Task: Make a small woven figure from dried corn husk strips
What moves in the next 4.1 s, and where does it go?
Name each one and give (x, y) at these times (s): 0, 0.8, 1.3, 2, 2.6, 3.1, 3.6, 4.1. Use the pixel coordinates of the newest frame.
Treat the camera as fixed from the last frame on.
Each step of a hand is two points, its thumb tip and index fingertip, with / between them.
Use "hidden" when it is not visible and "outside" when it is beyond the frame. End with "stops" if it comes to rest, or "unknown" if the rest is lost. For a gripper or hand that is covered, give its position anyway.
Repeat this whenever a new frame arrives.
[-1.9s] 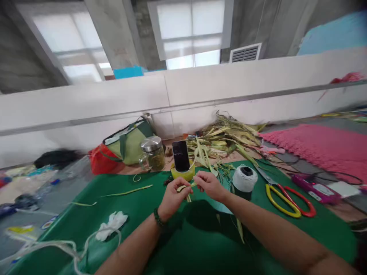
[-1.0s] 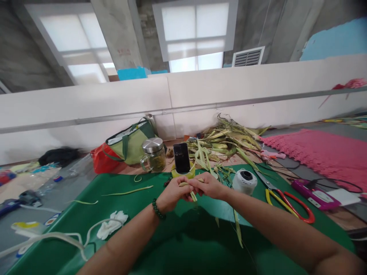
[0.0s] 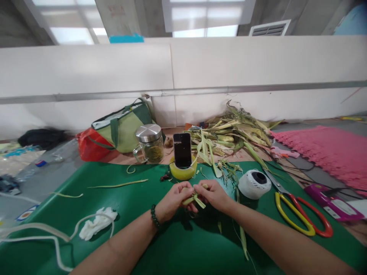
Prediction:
small woven corn husk figure: (194, 199) (202, 193) (203, 196) (205, 200) (197, 191) (190, 192) (190, 187) (191, 193)
left hand: (198, 187)/(192, 195) (204, 197)/(196, 213) (203, 200)/(192, 211) (202, 202)/(191, 214) (204, 198)/(201, 193) (203, 193)/(197, 196) (196, 188)/(195, 193) (196, 190)/(187, 200)
right hand: (193, 185)/(201, 197) (194, 201)/(200, 196) (196, 205)/(204, 202) (205, 209)/(205, 205) (195, 202)/(195, 193) (197, 198)/(200, 198) (195, 191)/(198, 193) (195, 197)/(202, 206)

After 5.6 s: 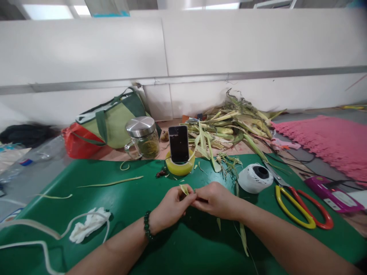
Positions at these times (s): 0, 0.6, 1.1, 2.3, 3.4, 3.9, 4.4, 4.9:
small woven corn husk figure: (186, 192) (190, 201) (191, 200) (192, 199) (184, 192) (191, 197) (190, 190) (187, 188)
left hand: (200, 193)/(193, 199) (196, 199)/(191, 209) (196, 202)/(190, 211) (200, 193)/(197, 205) (190, 180)/(191, 200) (196, 189)/(192, 207) (194, 185)/(198, 192) (191, 184)/(192, 196)
right hand: (193, 198)/(202, 206) (199, 207)/(214, 211) (192, 195)/(194, 199) (198, 188)/(204, 205) (189, 190)/(197, 202) (193, 185)/(201, 192) (199, 179)/(201, 179) (192, 191)/(191, 195)

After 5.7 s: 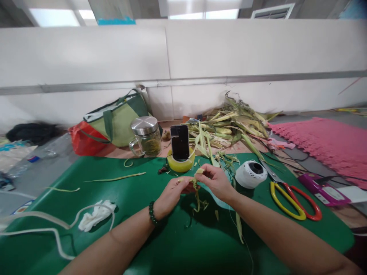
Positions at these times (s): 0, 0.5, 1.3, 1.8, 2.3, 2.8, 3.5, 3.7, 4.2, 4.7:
small woven corn husk figure: (196, 186) (193, 189) (197, 195) (196, 184) (195, 185) (193, 184) (191, 185) (191, 184) (193, 184) (189, 184)
left hand: (193, 177)/(199, 183) (198, 182)/(194, 180) (195, 178)/(192, 181) (203, 188)/(198, 193) (200, 192)/(195, 198) (204, 193)/(196, 181) (201, 190)/(199, 191) (200, 189)/(197, 187) (190, 185)/(194, 184) (190, 185)/(190, 182)
right hand: (194, 174)/(199, 177) (194, 175)/(200, 179) (196, 174)/(199, 179) (198, 172)/(201, 177) (196, 174)/(199, 179) (194, 177)/(197, 180) (194, 179)/(199, 185) (193, 179)/(196, 182) (197, 175)/(199, 183) (192, 185)/(193, 187)

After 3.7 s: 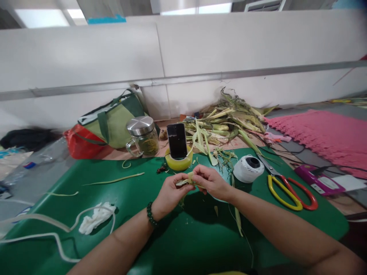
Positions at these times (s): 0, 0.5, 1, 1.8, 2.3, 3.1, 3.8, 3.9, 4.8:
left hand: (198, 186)/(195, 184) (187, 182)/(191, 182) (188, 183)/(188, 180) (193, 184)/(192, 185) (199, 186)/(199, 188) (192, 190)/(194, 192) (191, 175)/(185, 186) (191, 175)/(183, 187) (200, 187)/(186, 182)
right hand: (191, 176)/(194, 179) (194, 172)/(196, 180) (189, 182)/(191, 185) (189, 178)/(194, 180) (191, 180)/(196, 181) (190, 180)/(194, 182) (187, 185)/(197, 194) (188, 186)/(200, 195) (186, 181)/(187, 185)

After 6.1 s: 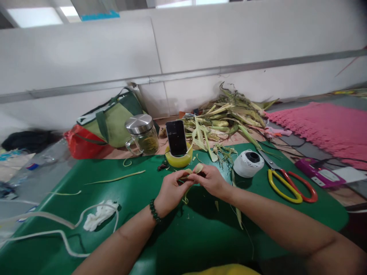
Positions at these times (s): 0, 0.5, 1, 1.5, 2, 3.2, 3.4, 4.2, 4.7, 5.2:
small woven corn husk figure: (190, 176) (189, 178) (188, 190) (195, 181) (196, 177) (190, 174) (190, 175) (187, 172) (190, 175) (191, 176)
left hand: (195, 180)/(195, 179) (195, 180)/(195, 180) (195, 187)/(197, 193) (199, 183)/(197, 195) (197, 182)/(199, 189) (196, 176)/(196, 181) (197, 176)/(196, 182) (193, 172)/(187, 181) (193, 175)/(189, 179) (194, 176)/(189, 180)
right hand: (188, 175)/(193, 180) (189, 171)/(195, 176) (191, 184)/(193, 188) (196, 179)/(197, 184) (194, 175)/(198, 181) (195, 160)/(196, 168) (191, 169)/(195, 172) (191, 174)/(198, 177) (188, 167)/(195, 174) (189, 171)/(194, 174)

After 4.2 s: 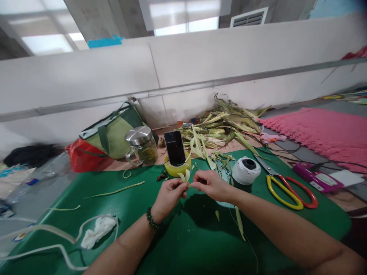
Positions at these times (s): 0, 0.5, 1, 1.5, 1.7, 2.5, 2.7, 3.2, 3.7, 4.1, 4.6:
small woven corn husk figure: (185, 182) (189, 185) (190, 186) (193, 195) (189, 192) (185, 208) stops
long pale corn husk leaf: (206, 154) (206, 154) (206, 154) (206, 154) (206, 154) (205, 155) (198, 154) (167, 171) (173, 174) (176, 171) (177, 170)
left hand: (191, 182)/(186, 190) (191, 185)/(188, 189) (193, 186)/(189, 190) (199, 192)/(196, 196) (191, 189)/(188, 194) (188, 189)/(191, 191) (188, 189)/(192, 191) (186, 183)/(189, 189) (185, 180)/(186, 180) (193, 187)/(191, 186) (194, 189)/(190, 190)
right hand: (190, 184)/(197, 186) (187, 177)/(194, 183) (188, 180)/(193, 184) (187, 178)/(195, 188) (195, 172)/(193, 172) (205, 148)/(206, 148) (209, 161)/(208, 158) (189, 186)/(190, 188) (190, 188)/(192, 180) (189, 186)/(194, 182) (191, 188)/(195, 183)

